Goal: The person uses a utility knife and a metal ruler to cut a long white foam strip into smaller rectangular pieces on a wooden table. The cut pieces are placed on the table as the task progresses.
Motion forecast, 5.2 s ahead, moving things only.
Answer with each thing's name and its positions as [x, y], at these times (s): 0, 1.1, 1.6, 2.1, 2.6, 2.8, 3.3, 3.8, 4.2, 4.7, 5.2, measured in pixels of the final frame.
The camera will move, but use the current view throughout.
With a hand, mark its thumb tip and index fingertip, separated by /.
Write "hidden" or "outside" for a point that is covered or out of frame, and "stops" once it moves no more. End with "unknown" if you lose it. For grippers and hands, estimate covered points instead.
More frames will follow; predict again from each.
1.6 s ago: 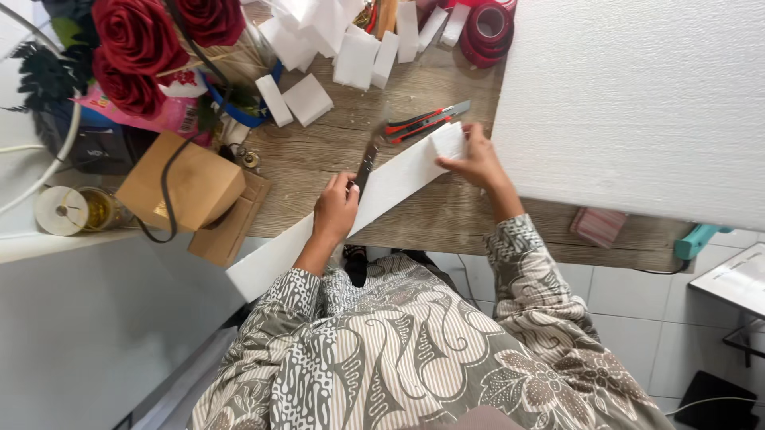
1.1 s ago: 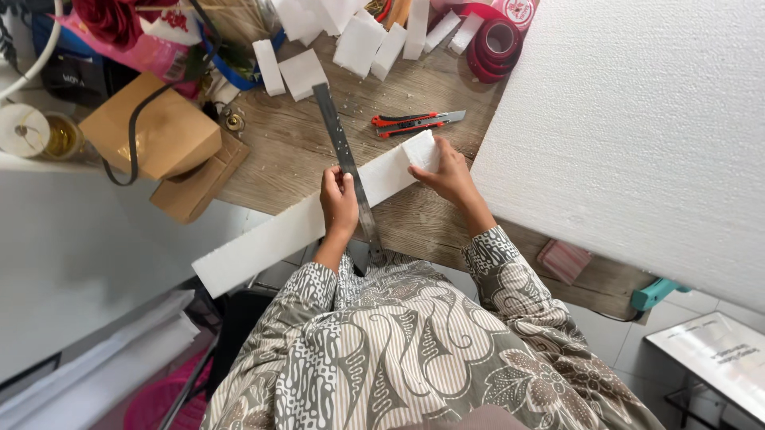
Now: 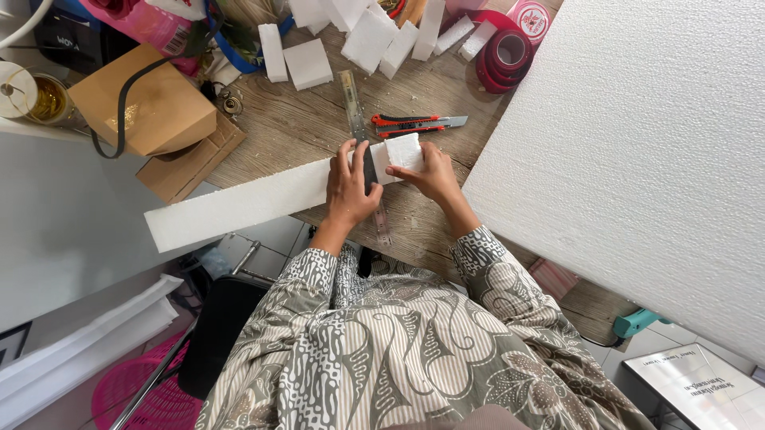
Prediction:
red and black utility knife: [417, 124] [409, 121] [451, 79] [447, 118] [398, 157] [390, 164] [391, 172] [426, 155] [434, 138] [424, 139] [420, 138]
left hand: [373, 186]/[366, 143] [400, 186]/[387, 131] [415, 189]/[385, 128] [422, 142]/[415, 127] [411, 144]/[404, 144] [406, 151]/[398, 151] [410, 174]/[408, 170] [366, 201]/[358, 154] [396, 195]/[377, 131] [398, 186]/[382, 124] [399, 183]/[375, 127]
right hand: [389, 172]/[416, 149] [421, 132]/[406, 114] [458, 105]/[460, 93] [442, 122]/[444, 114] [416, 175]/[411, 156] [404, 178]/[400, 165] [407, 181]/[401, 173] [434, 169]/[432, 159] [443, 146]/[439, 144] [436, 147]/[432, 144] [426, 148]/[423, 142]

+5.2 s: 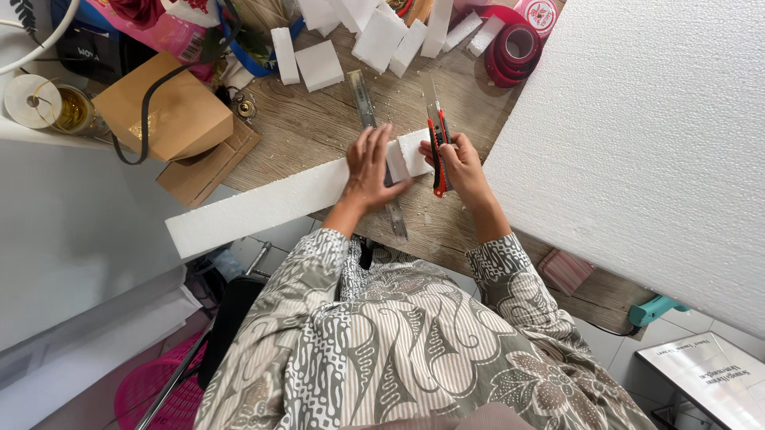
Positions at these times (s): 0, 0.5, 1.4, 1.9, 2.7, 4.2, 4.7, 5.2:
metal ruler: [378, 154] [386, 156] [390, 156] stops
red and black utility knife: [436, 135] [433, 134] [432, 133] [441, 129] [444, 175] [416, 196] [440, 191] [434, 192]
left hand: [414, 180]/[389, 126] [396, 192]/[385, 145] [401, 192]/[388, 145] stops
right hand: [440, 144]/[437, 139] [437, 145]/[434, 138] [437, 144]/[434, 136] [444, 138]/[439, 131] [446, 203]/[453, 186] [418, 226]/[425, 210] [440, 220]/[447, 205] [432, 222]/[440, 206]

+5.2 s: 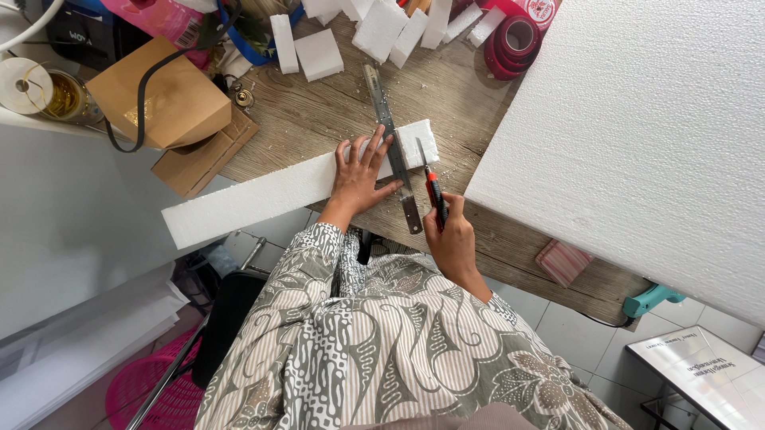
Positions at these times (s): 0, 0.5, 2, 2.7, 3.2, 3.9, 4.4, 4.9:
red and black utility knife: [433, 184] [419, 189] [412, 168] [411, 165] [408, 160] [409, 163] [409, 165] [411, 170]
right hand: [431, 214]/[439, 197] [424, 219]/[430, 203] [415, 195]/[418, 185] [412, 191]/[415, 183] [409, 183]/[410, 166] [411, 185]/[411, 166] [413, 190]/[413, 171] [414, 195]/[414, 175]

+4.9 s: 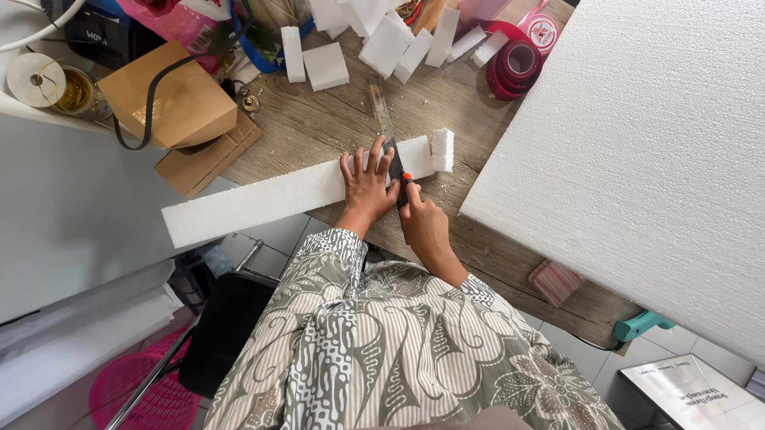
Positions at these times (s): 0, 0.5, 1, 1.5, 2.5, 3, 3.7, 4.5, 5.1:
red and black utility knife: [409, 183] [411, 186] [412, 193] [414, 201] [415, 209] [429, 180] [415, 177] [407, 173] [411, 190]
right hand: [411, 208]/[412, 187] [411, 213]/[413, 193] [412, 219]/[416, 200] [416, 228]/[419, 209] [418, 235]/[421, 217] [428, 207]/[435, 190] [414, 200]/[420, 184] [408, 197]/[407, 173] [411, 217]/[411, 191]

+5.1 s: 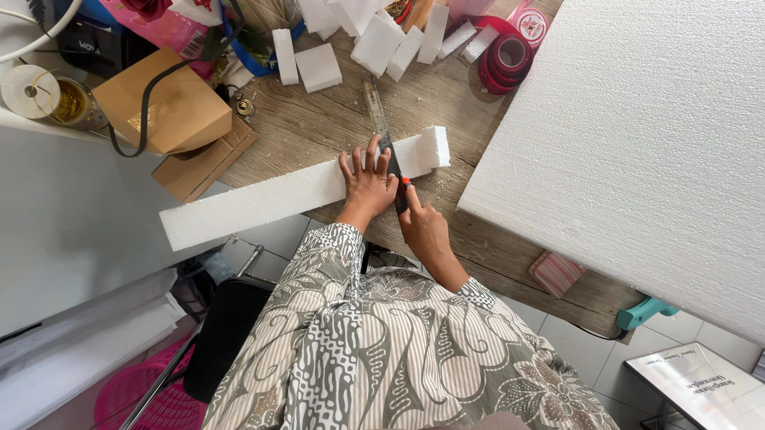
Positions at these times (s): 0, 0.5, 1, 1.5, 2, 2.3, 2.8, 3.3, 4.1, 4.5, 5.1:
long white foam strip: [294, 192] [294, 192] [281, 199] [278, 201] [287, 197] stops
metal ruler: [387, 158] [388, 159] [387, 161] [370, 164] [373, 164] [367, 166] stops
red and black utility knife: [408, 188] [412, 205] [437, 214] [450, 152] [456, 161] [461, 156] [465, 153] [432, 159] [416, 148] [420, 144] [420, 140]
small white foam block: [435, 147] [435, 147] [435, 147] [458, 117] [458, 102] stops
small white foam block: hidden hidden [414, 163] [414, 163] [414, 163] [420, 158] [423, 158] [390, 165] stops
left hand: [390, 178]/[386, 153] [390, 178]/[386, 154] [388, 178]/[384, 153] [372, 183]/[366, 151] [374, 182]/[371, 153] [373, 185]/[365, 159] [370, 186]/[364, 160] [370, 187]/[369, 158] [391, 196]/[363, 146] [391, 193]/[369, 148] [389, 192]/[369, 149]
right hand: [409, 214]/[408, 189] [415, 232]/[413, 205] [435, 244]/[437, 233] [444, 169]/[444, 163] [406, 186]/[437, 162] [420, 184]/[440, 165] [414, 181]/[443, 163] [382, 191]/[412, 169] [397, 159]/[404, 155] [402, 161]/[406, 161] [396, 167]/[406, 161]

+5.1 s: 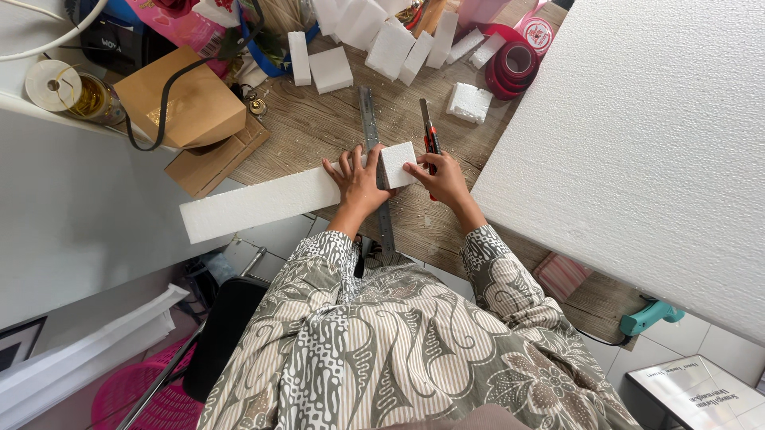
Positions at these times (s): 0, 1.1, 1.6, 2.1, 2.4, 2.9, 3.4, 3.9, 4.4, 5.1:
red and black utility knife: [430, 141] [432, 144] [431, 143] [430, 143] [430, 143] [433, 140] [439, 138] [418, 174] [395, 188] [394, 187]
small white foam block: [399, 165] [400, 164] [400, 163] [400, 164] [400, 164] [404, 160] [438, 122] stops
left hand: [398, 192]/[379, 149] [386, 202]/[372, 151] [390, 201]/[372, 151] [390, 202]/[373, 152] [390, 198]/[373, 153] [382, 194]/[372, 153] stops
right hand: [406, 167]/[415, 162] [404, 165]/[414, 162] [403, 165]/[413, 161] [404, 164]/[414, 161] [405, 164]/[415, 162] [409, 161]/[417, 159] [435, 166]/[427, 135] [413, 200]/[421, 177] [398, 215]/[397, 186] [397, 214]/[396, 184]

